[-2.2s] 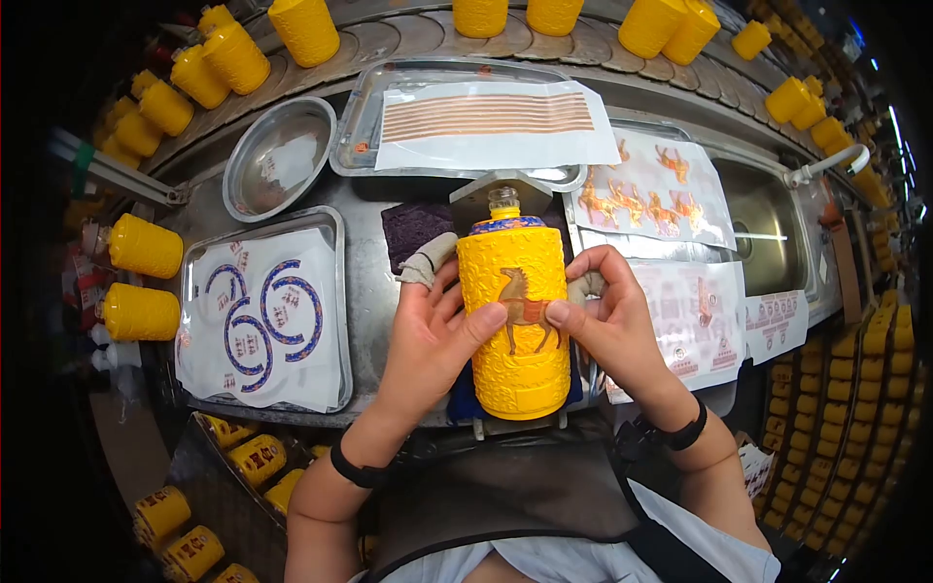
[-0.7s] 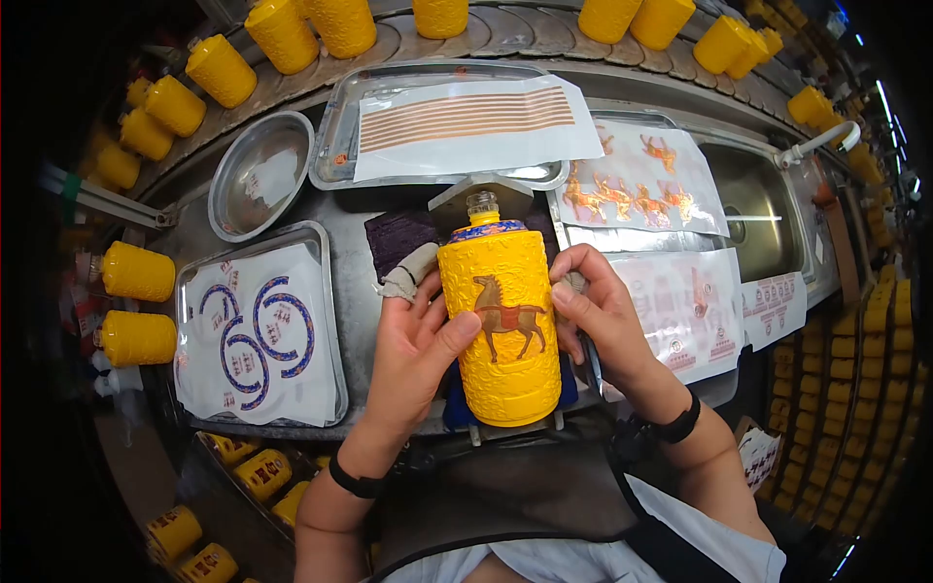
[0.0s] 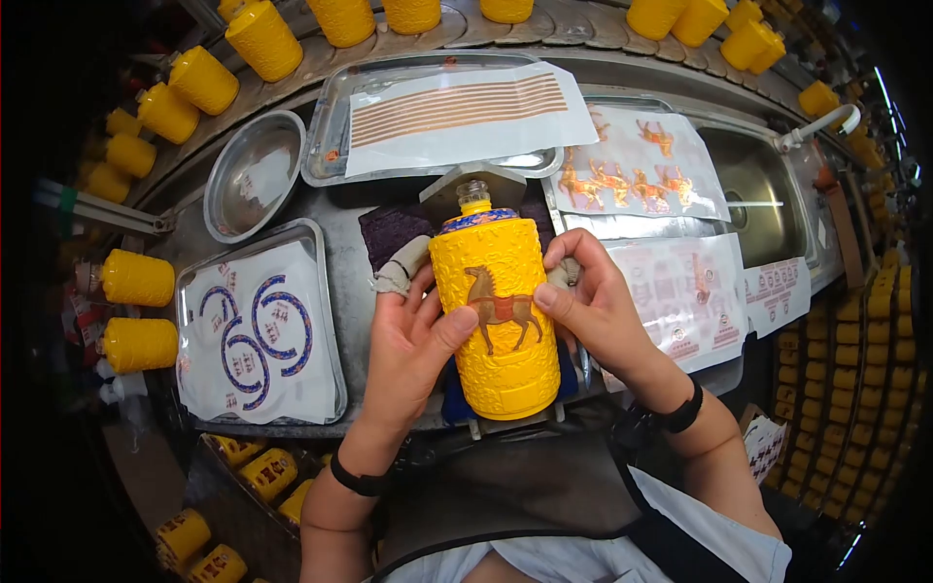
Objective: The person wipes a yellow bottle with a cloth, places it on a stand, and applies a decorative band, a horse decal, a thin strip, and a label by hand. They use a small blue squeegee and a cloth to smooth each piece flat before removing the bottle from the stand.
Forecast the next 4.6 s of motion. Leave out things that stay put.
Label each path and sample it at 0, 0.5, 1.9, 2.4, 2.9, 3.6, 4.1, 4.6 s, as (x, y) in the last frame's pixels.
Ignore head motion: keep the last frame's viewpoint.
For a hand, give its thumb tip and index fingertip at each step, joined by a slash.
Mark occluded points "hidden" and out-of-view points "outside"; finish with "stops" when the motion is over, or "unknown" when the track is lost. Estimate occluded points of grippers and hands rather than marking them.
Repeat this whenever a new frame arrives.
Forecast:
small blue squeegee: hidden hidden hidden (603, 278) (511, 304) (572, 306) (601, 307) (599, 315)
right hand: (537, 295)/(549, 266) (528, 304)/(550, 262) (530, 313)/(553, 277) (610, 247)/(606, 234) (495, 300)/(493, 271) (485, 417)/(455, 415) (588, 289)/(610, 278) (586, 316)/(608, 301)

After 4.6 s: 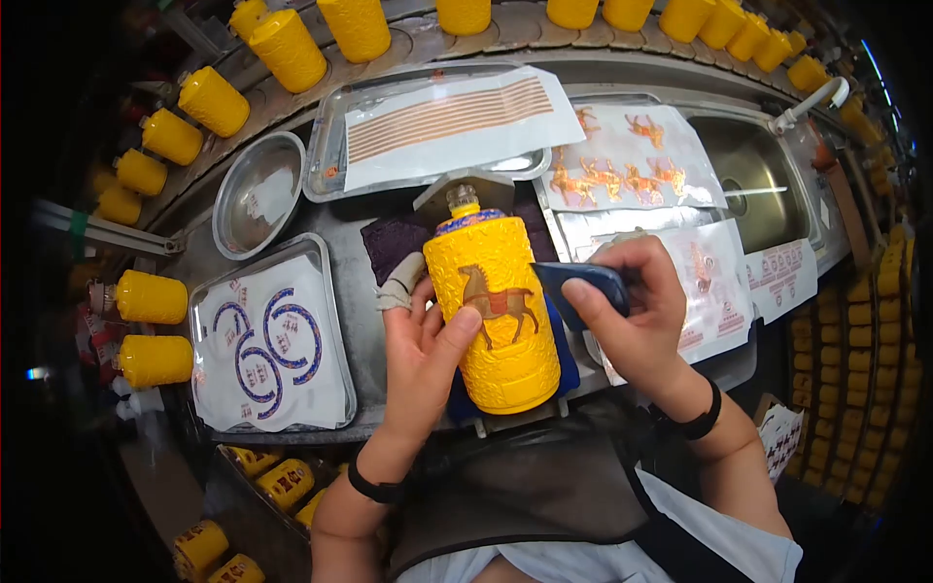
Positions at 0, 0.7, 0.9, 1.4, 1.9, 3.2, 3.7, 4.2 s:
small blue squeegee: (580, 289) (605, 332) (618, 389) hidden hidden (560, 319) (542, 323) (603, 319)
right hand: (568, 291)/(587, 273) (607, 310)/(611, 316) (592, 337)/(595, 341) (547, 379)/(542, 360) (517, 368)/(508, 337) (551, 315)/(560, 289) (560, 334)/(556, 323) (612, 310)/(624, 280)

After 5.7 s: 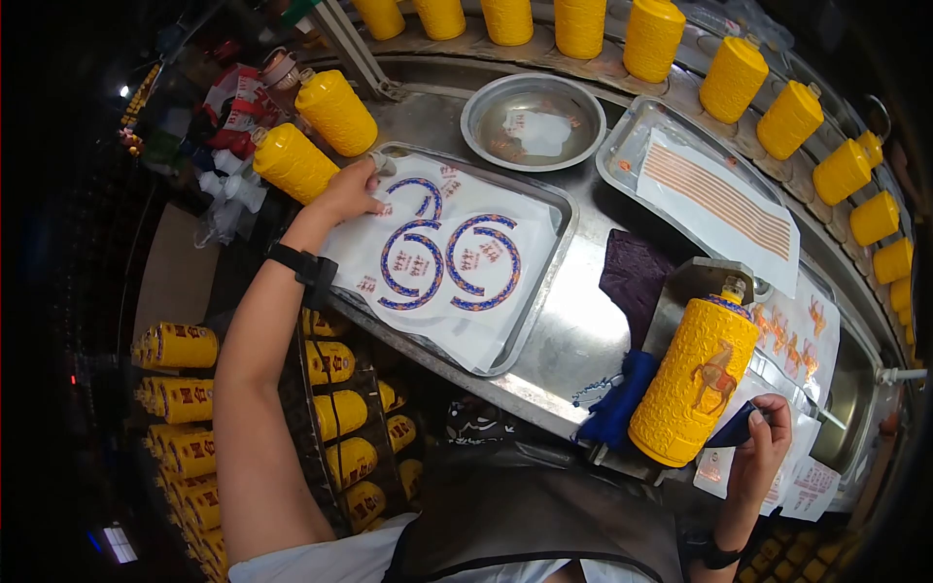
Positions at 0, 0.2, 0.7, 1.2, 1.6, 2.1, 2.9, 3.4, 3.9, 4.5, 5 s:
small blue squeegee: (735, 426) (734, 425) (732, 427) (730, 426) (734, 431) (738, 434) (726, 457) (724, 456) (723, 454) (723, 452) hidden
left hand: (378, 211)/(384, 175) (378, 211)/(385, 174) (372, 200)/(366, 176) (337, 210)/(331, 192) (338, 196)/(332, 187) (391, 214)/(397, 189) (696, 422)/(702, 351) (688, 434)/(689, 350) stops
right hand: (755, 416)/(762, 401) (754, 417)/(760, 402) (752, 417)/(759, 403) (750, 417)/(757, 404) (754, 421)/(760, 408) (749, 423)/(756, 412) (701, 436)/(727, 417) stops

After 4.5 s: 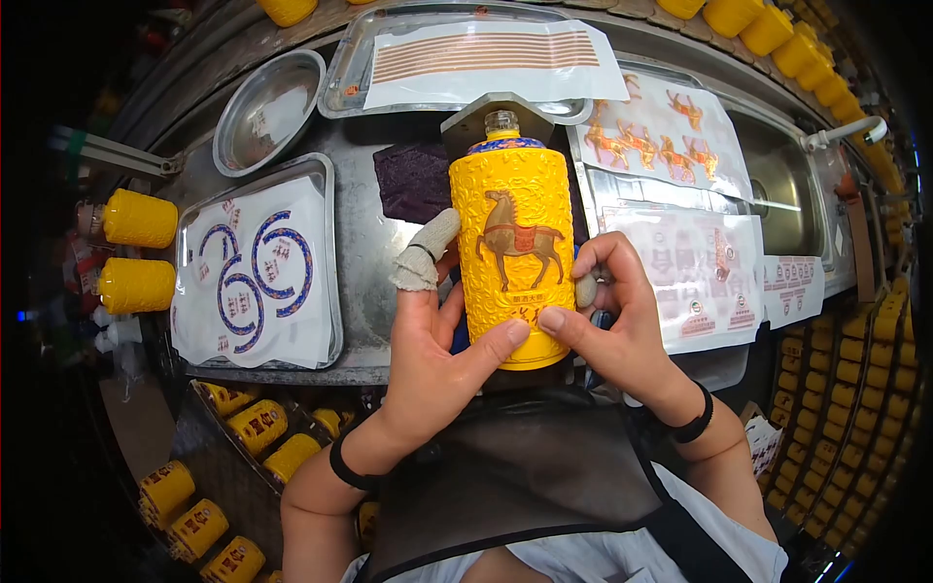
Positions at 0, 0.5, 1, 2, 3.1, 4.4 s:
small blue squeegee: (602, 319) hidden hidden hidden (623, 319) (610, 327)
left hand: (522, 325)/(453, 223) (532, 320)/(455, 219) (527, 319)/(453, 218) (502, 313)/(445, 215) (515, 325)/(452, 222) (516, 365)/(507, 315)
right hand: (545, 316)/(575, 274) (546, 313)/(576, 274) (542, 316)/(575, 273) (561, 305)/(580, 273) (614, 256)/(616, 254) (599, 319)/(625, 297)

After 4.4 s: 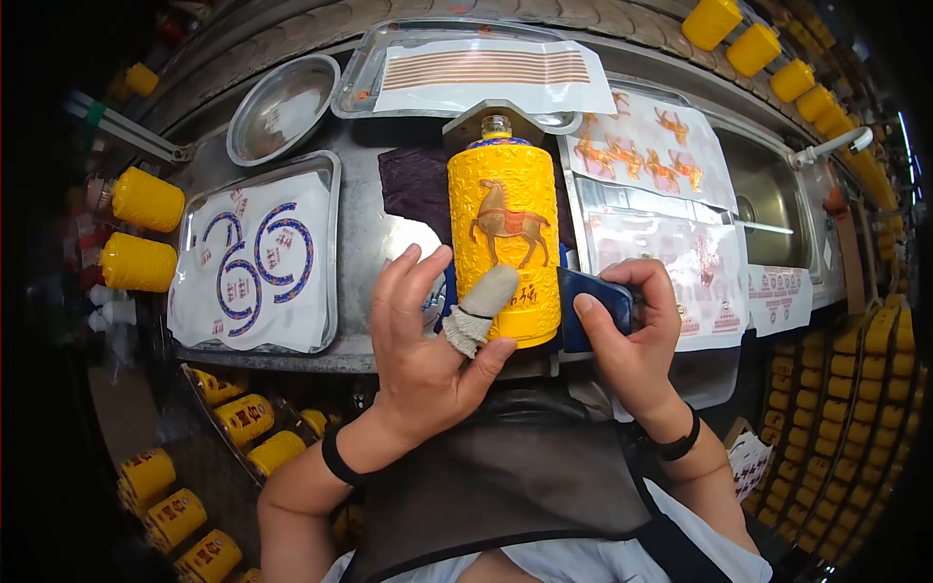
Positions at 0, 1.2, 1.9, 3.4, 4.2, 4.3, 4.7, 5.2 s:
small blue squeegee: (592, 308) (557, 333) (680, 233) (641, 139) (654, 147) (698, 180) (709, 348) (622, 413)
thin copper decal strip: hidden hidden hidden (562, 76) (586, 57) (604, 76) (583, 302) (544, 366)
left hand: (503, 340)/(495, 290) (500, 358)/(462, 269) (487, 352)/(404, 202) (345, 105)/(322, 104) (575, 15)/(572, 11) (583, 45)/(571, 55) (503, 321)/(548, 250) (509, 373)/(511, 308)
right hand: (581, 299)/(605, 280) (548, 343)/(552, 319) (656, 160)/(647, 171) (613, 74)/(622, 84) (603, 58)/(615, 71) (654, 73)/(653, 90) (697, 275)/(688, 273) (568, 367)/(570, 366)

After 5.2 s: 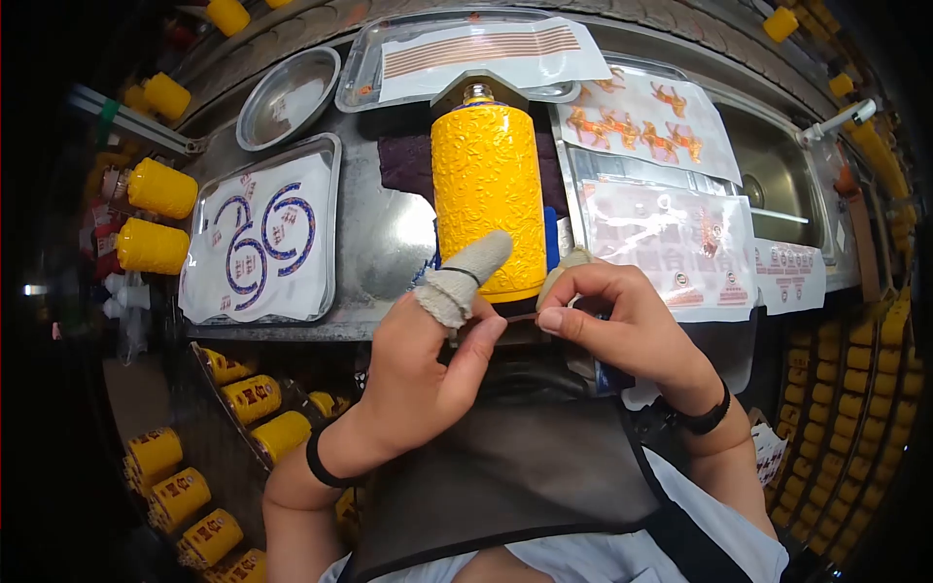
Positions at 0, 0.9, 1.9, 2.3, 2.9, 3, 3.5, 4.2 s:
small blue squeegee: (608, 373) hidden (606, 354) (605, 353) (604, 352) (605, 350) (603, 344) (605, 356)
thin copper decal strip: (520, 318) (511, 297) (514, 296) (513, 295) (515, 297) (520, 296) (527, 295) (514, 299)
left hand: (485, 325)/(482, 253) (469, 297)/(430, 223) (450, 329)/(450, 302) (456, 333)/(466, 305) (478, 308)/(468, 286) (479, 308)/(483, 295) (488, 308)/(497, 299) (462, 304)/(451, 277)
right hand: (548, 321)/(552, 322) (565, 296)/(569, 301) (565, 293)/(569, 298) (563, 290)/(568, 295) (557, 293)/(564, 296) (560, 292)/(567, 295) (558, 290)/(571, 293) (559, 300)/(573, 304)

